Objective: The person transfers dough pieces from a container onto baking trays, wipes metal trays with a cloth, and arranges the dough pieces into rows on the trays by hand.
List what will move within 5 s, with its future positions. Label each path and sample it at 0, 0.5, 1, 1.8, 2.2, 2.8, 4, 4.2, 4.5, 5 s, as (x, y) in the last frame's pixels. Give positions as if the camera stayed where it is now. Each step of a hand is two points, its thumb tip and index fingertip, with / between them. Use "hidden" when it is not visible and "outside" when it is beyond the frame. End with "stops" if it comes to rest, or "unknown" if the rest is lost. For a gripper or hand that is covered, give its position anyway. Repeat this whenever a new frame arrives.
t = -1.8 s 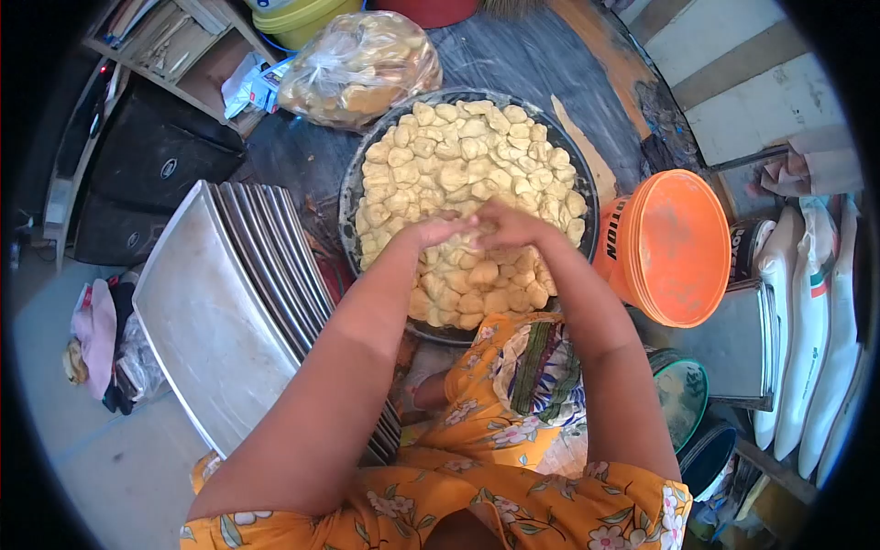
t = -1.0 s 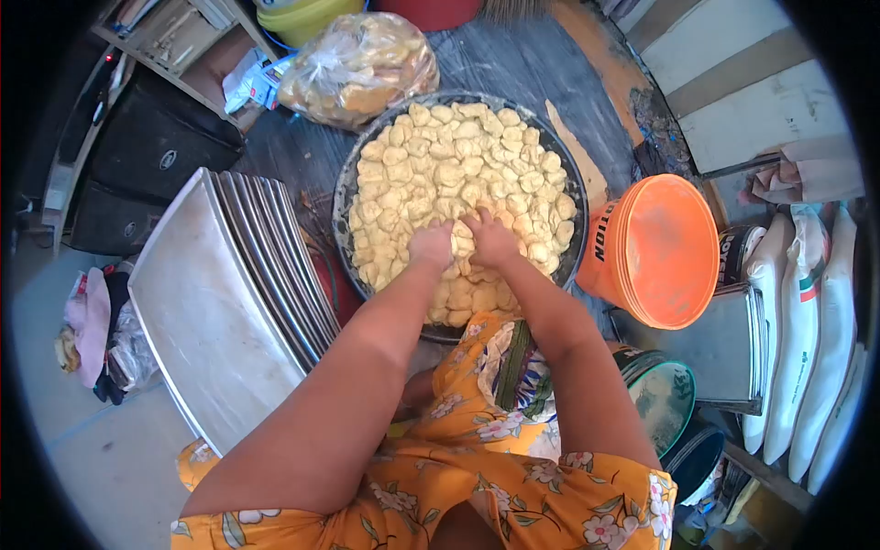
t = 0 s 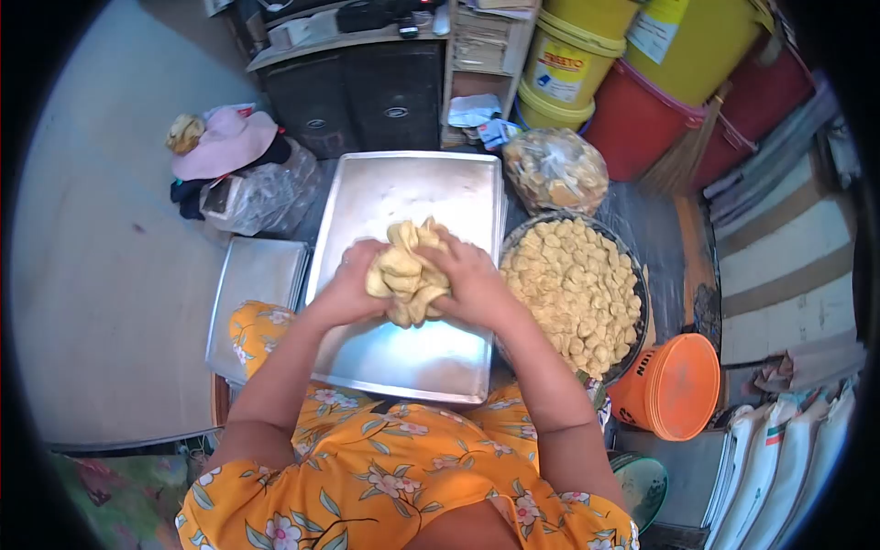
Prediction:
metal baking tray: (410, 268) (403, 273) (411, 267) (470, 275) (479, 270) (485, 265) (484, 264) (483, 262) (482, 266) (469, 268)
clump of dough pieces: (410, 272) (404, 288) (412, 289) (476, 296) (481, 291) (484, 288) (487, 291) (487, 292) (488, 295) (482, 299)
left hand: (389, 303)/(385, 244) (327, 233)/(320, 225) (336, 230)/(337, 216) (342, 259)/(352, 251) (344, 269)/(356, 252) (345, 263)/(354, 250) (336, 258)/(343, 254) (333, 254)/(339, 248) (329, 253)/(337, 248) (320, 242)/(331, 242)
right hand: (437, 306)/(418, 251) (463, 239)/(488, 207) (478, 246)/(511, 234) (468, 242)/(483, 213) (467, 244)/(486, 219) (466, 243)/(483, 219) (471, 243)/(483, 223) stops

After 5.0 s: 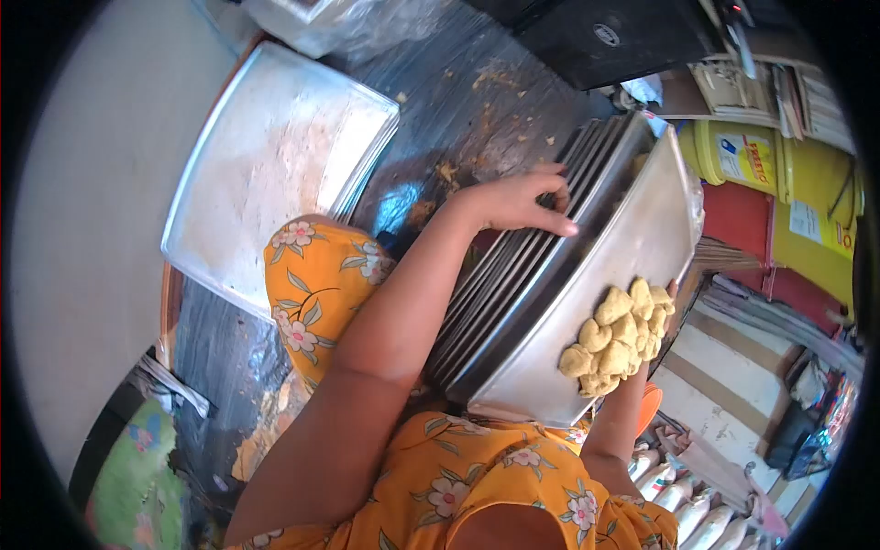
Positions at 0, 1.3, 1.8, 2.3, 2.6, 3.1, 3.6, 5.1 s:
metal baking tray: (612, 289) (594, 284) stops
clump of dough pieces: (617, 337) (595, 311) (602, 332) (598, 348) stops
dough piece: hidden hidden hidden hidden hidden hidden (711, 264) (725, 287)
left hand: (571, 228)/(558, 214) (540, 276)/(548, 239) (607, 329)/(622, 309) (674, 200)/(673, 191) (667, 198)/(679, 188) (675, 208)/(689, 196) (689, 226)/(698, 214) (640, 330)/(632, 308)
right hand: (657, 294)/(665, 278) (661, 328)/(659, 304) (640, 335)/(656, 300) (702, 241)/(714, 223) (656, 254)/(677, 233) (642, 307)/(646, 290) (691, 269)/(706, 251) (690, 284)/(705, 261)

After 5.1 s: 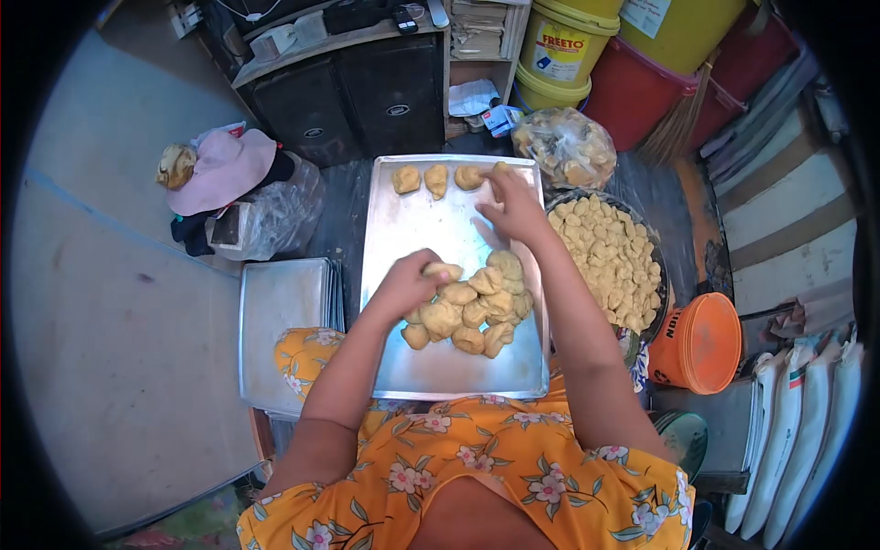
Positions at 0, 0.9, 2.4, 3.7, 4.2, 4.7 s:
dough piece: hidden (486, 233) (466, 218) stops
left hand: (446, 272)/(438, 264) (439, 217)/(438, 208) (436, 256)/(429, 237) (438, 269)/(434, 257) (469, 285)/(465, 262) (406, 303)/(408, 293)
right hand: (482, 205)/(483, 178) (479, 251)/(483, 227) (500, 187)/(507, 166) (483, 299)/(495, 273) (508, 283)/(528, 271) (512, 310)/(516, 296)

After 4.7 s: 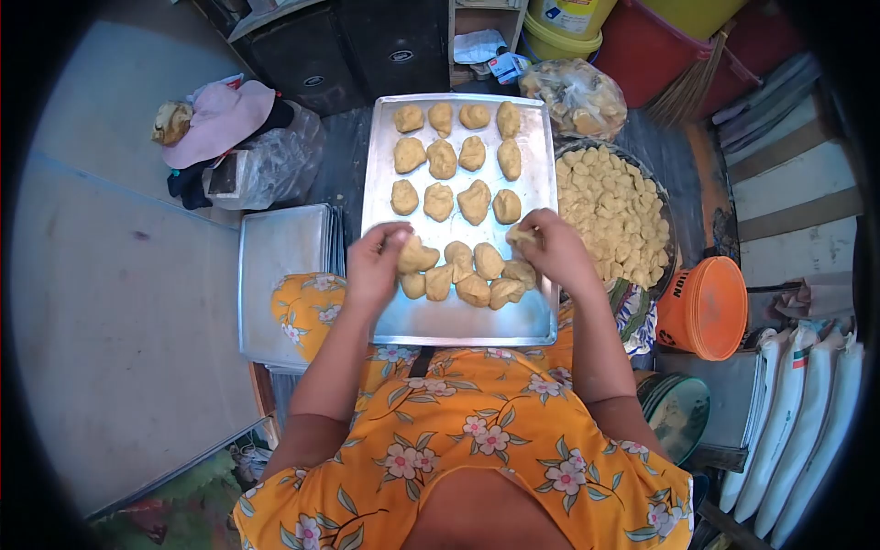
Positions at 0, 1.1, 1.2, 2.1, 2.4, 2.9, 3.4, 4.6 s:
dough piece: (415, 254) (385, 240) (385, 240) (397, 244) (394, 247) (394, 247) (394, 247) (402, 242)
dough piece: hidden hidden hidden (416, 285) (422, 285) (421, 285) (419, 286) (398, 304)
dough piece: (521, 239) (522, 252) (521, 251) (524, 252) (511, 304) stops
left hand: (408, 235)/(410, 226) (467, 267)/(468, 249) (466, 268)/(468, 248) (405, 253)/(395, 233) (439, 313)/(435, 286) (446, 320)/(450, 293) (429, 312)/(418, 275) (417, 274)/(412, 248)
right hand: (520, 246)/(525, 232) (513, 265)/(518, 246) (516, 266)/(521, 247) (519, 265)/(533, 242) (505, 306)/(516, 277) (522, 324)/(524, 311) (607, 255)/(630, 226) (491, 273)/(483, 248)

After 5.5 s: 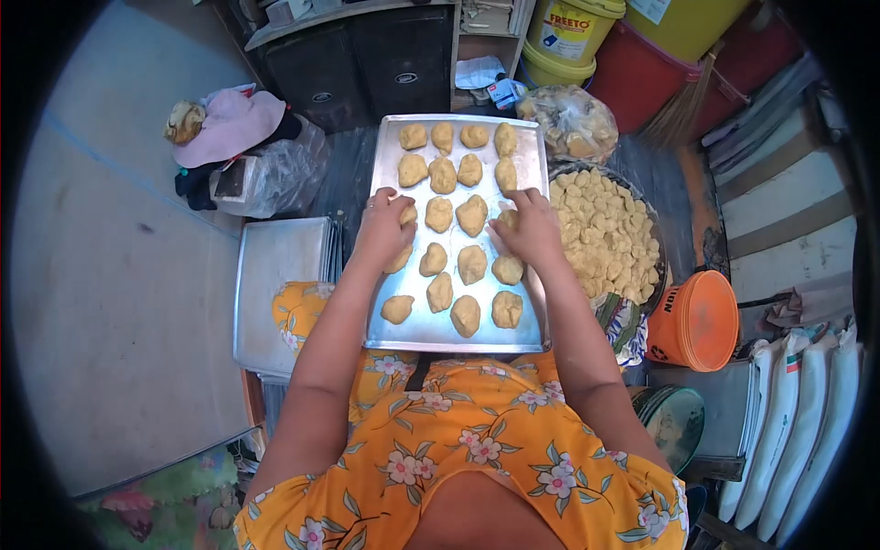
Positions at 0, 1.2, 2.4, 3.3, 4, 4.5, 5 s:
left hand: (411, 226)/(411, 203) (459, 178)/(461, 157) (444, 161)/(441, 140) (412, 223)/(407, 194) (402, 269)/(395, 240) (434, 311)/(429, 292) (432, 326)/(431, 297)
right hand: (498, 223)/(509, 196) (495, 141)/(505, 117) (478, 188)/(474, 158) (470, 229)/(472, 204) (452, 265)/(437, 242) (472, 327)/(459, 306) (500, 318)/(504, 296)

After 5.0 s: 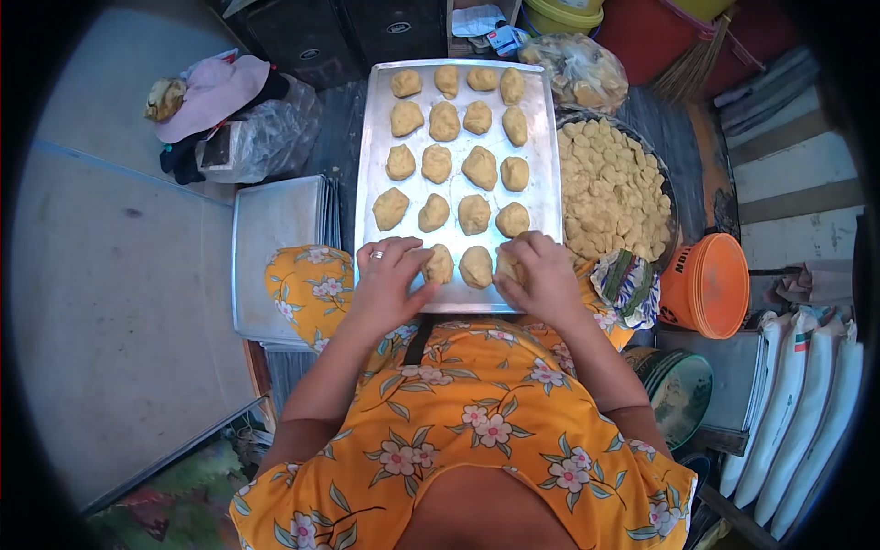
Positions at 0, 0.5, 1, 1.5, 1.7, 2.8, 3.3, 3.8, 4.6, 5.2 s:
left hand: (433, 287)/(430, 255) (383, 225)/(373, 202) (394, 224)/(384, 203) (447, 285)/(450, 260) (446, 285)/(449, 260) (247, 293)/(233, 301) (300, 335)/(297, 347) (297, 345)/(297, 350) (297, 331)/(294, 341) (254, 302)/(265, 296)
right hand: (507, 277)/(511, 253) (511, 241)/(510, 214) (514, 239)/(512, 208) (481, 242)/(477, 214) (483, 294)/(474, 267) (362, 457)/(340, 477) (329, 343)/(297, 324) (568, 195)/(578, 172) (628, 222)/(633, 221) (565, 134)/(575, 116)

